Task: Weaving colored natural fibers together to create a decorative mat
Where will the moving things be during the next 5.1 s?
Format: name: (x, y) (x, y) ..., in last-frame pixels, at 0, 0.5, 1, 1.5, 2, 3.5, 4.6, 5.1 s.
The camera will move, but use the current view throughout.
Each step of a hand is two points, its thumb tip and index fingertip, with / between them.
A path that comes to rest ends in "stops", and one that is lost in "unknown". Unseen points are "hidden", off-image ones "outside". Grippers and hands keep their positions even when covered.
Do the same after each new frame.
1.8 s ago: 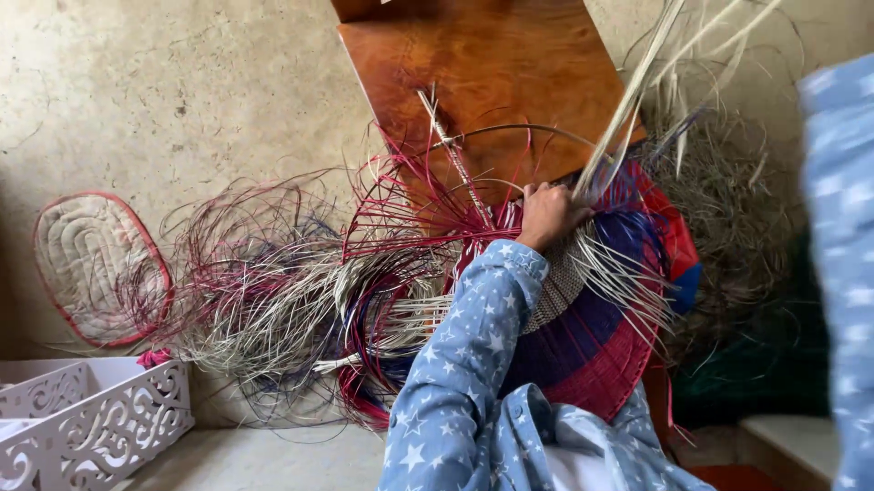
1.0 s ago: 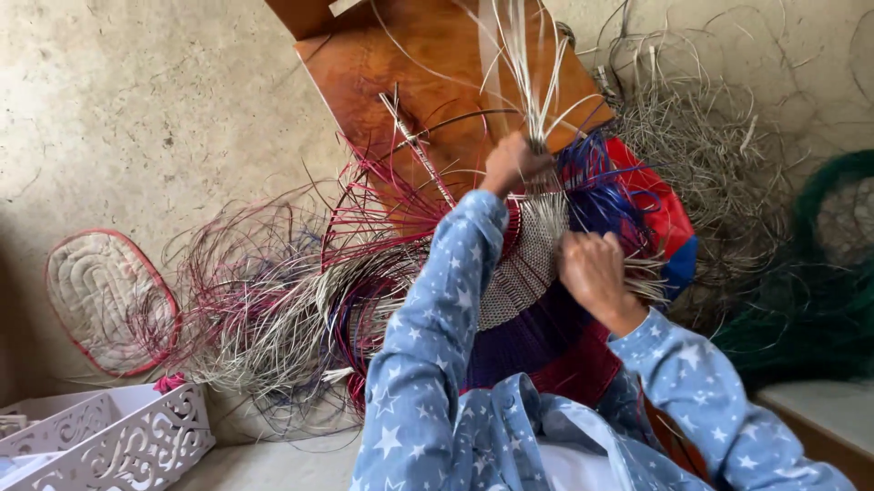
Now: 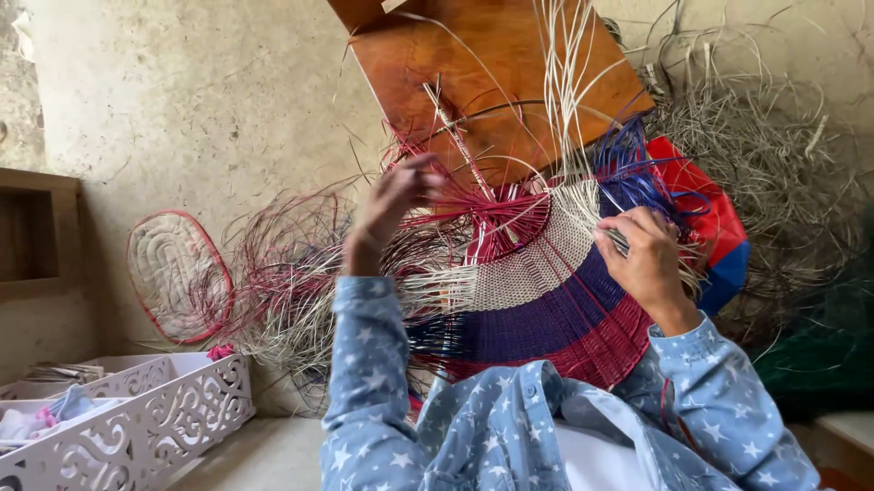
striped woven mat on a hoop: (522, 280) (515, 277) (521, 285) (523, 286) (524, 287) (522, 263) (518, 251) (502, 254)
left hand: (411, 172)/(424, 157) (444, 286)/(451, 253) (546, 290)/(543, 267) (541, 238)/(540, 231) (549, 242)/(547, 233) (387, 291)/(414, 287) (603, 199)/(598, 191) (596, 201)/(594, 201)
right hand: (597, 235)/(603, 227) (554, 260)/(562, 256) (567, 268)/(573, 270) (563, 279)/(575, 278) (557, 281)/(571, 281) (584, 333)/(587, 329) (552, 341)/(556, 332) (673, 190)/(673, 179)

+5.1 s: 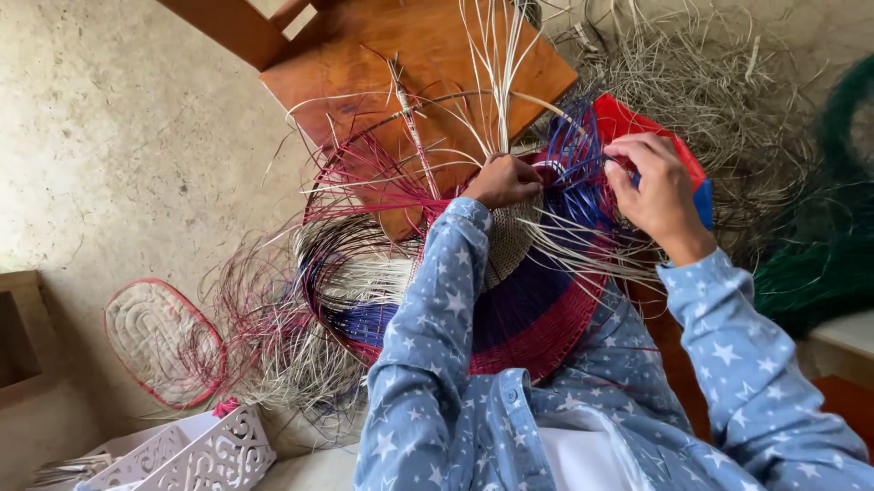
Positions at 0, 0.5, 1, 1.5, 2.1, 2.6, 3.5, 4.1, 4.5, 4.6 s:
striped woven mat on a hoop: (464, 259) (461, 262) (460, 261) (461, 259) (455, 271) (458, 282) (451, 284) (461, 277) (466, 255) (469, 256)
bunch of blue fibers: (580, 153) (589, 161) (576, 163) (589, 177) (616, 169) (621, 160) (858, 95) (743, 71) (667, 118) (655, 139)
left hand: (543, 186)/(542, 185) (538, 196)/(539, 189) (542, 190)/(538, 185) (544, 193)/(539, 163) (598, 327)/(615, 260) (646, 375)/(649, 378) (609, 140)/(600, 187) (747, 110)/(733, 104) outside outside
right hand: (609, 166)/(607, 154) (631, 164)/(622, 158) (570, 192)/(574, 177) (611, 211)/(616, 172) (665, 177)/(665, 161) (668, 175)/(667, 164) outside (595, 220)/(625, 164) (542, 191)/(555, 172) (539, 188)/(554, 173)

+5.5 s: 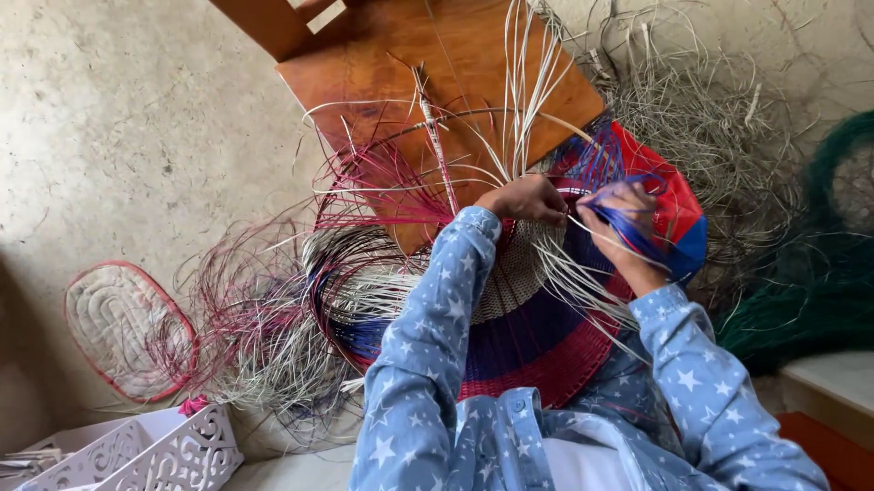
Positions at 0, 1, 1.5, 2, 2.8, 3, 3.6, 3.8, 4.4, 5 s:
bunch of blue fibers: (617, 215) (619, 219) (626, 205) (623, 190) (628, 221) (629, 203) (614, 223) (614, 190) (622, 186) (617, 179)
left hand: (569, 220)/(568, 216) (564, 207)/(569, 207) (575, 210)/(574, 205) (575, 211)/(566, 210) (573, 200)/(573, 199) (575, 206)/(578, 204) (572, 204)/(574, 205) (569, 206)/(571, 204) (564, 203)/(557, 209) (582, 206)/(571, 202)
right hand: (574, 205)/(580, 204) (573, 211)/(585, 207) (572, 196)/(584, 195) (578, 190)/(589, 185) (579, 212)/(587, 204) (589, 196)/(594, 191) (579, 214)/(582, 208) (579, 185)/(580, 183) (588, 181)/(593, 175) (584, 178)/(592, 169)

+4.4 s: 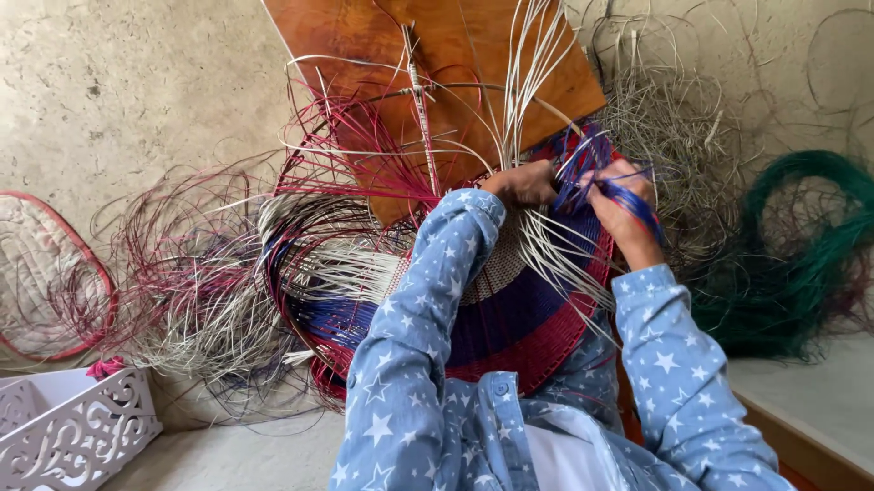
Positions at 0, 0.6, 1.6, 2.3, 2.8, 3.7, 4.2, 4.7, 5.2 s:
bunch of blue fibers: (615, 194) (615, 186) (604, 187) (604, 179) (595, 183) (590, 175) (598, 164) (584, 175) (575, 170)
left hand: (556, 202)/(546, 206) (573, 207)/(562, 202) (561, 202)/(550, 198) (569, 202)/(557, 199) (561, 194)/(550, 191) (561, 194)/(551, 195) (586, 196)/(575, 193) (559, 192)/(549, 196) (562, 195)/(549, 197)
right hand: (583, 183)/(589, 178) (583, 180)/(592, 172) (574, 186)/(580, 183) (579, 183)/(589, 181) (573, 188)/(584, 186) (575, 204)/(587, 202) (595, 177)/(600, 169) (580, 203)/(585, 203) (577, 186)/(585, 181)

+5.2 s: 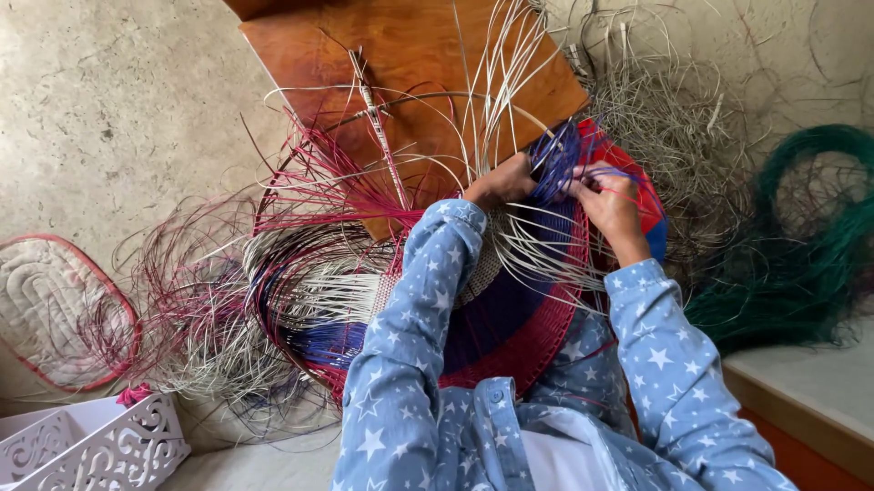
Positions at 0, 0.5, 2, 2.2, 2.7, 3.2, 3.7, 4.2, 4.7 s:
bunch of blue fibers: (560, 166) (563, 165) (563, 160) (567, 161) (563, 160) (572, 159) (573, 156) (575, 157) (583, 155)
left hand: (550, 192)/(537, 195) (550, 187)/(541, 189) (556, 188)/(539, 190) (556, 186)/(538, 188) (555, 189)/(535, 192) (561, 188)/(552, 188) (564, 186)/(559, 184) (567, 183)/(562, 175) (566, 173)/(555, 168)
right hand: (563, 183)/(570, 177) (567, 177)/(571, 177) (572, 182)/(580, 177) (569, 195)/(576, 187) (573, 187)/(579, 177) (585, 169)/(582, 167) (583, 174)/(589, 167) (595, 158)/(586, 159) (563, 175)/(588, 175)

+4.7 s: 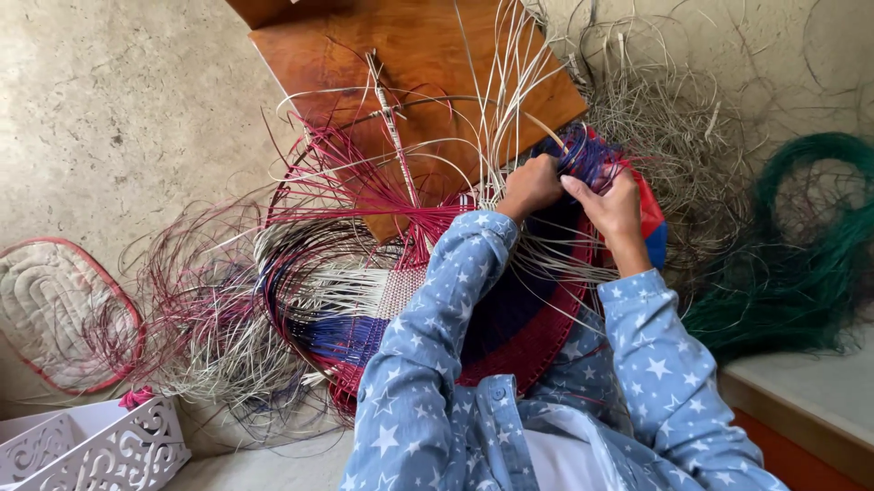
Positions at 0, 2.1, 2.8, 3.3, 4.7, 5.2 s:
striped woven mat on a hoop: (432, 273) (433, 280) (441, 283) (441, 291) (440, 300) (441, 282)
bunch of blue fibers: (584, 164) (639, 408) (558, 270) (537, 279) (526, 308) (406, 353)
left hand: (568, 181)/(557, 176) (588, 409)/(582, 391) (554, 322)/(539, 301) (553, 326)/(546, 320) (568, 338)/(567, 357) (314, 454)/(292, 437)

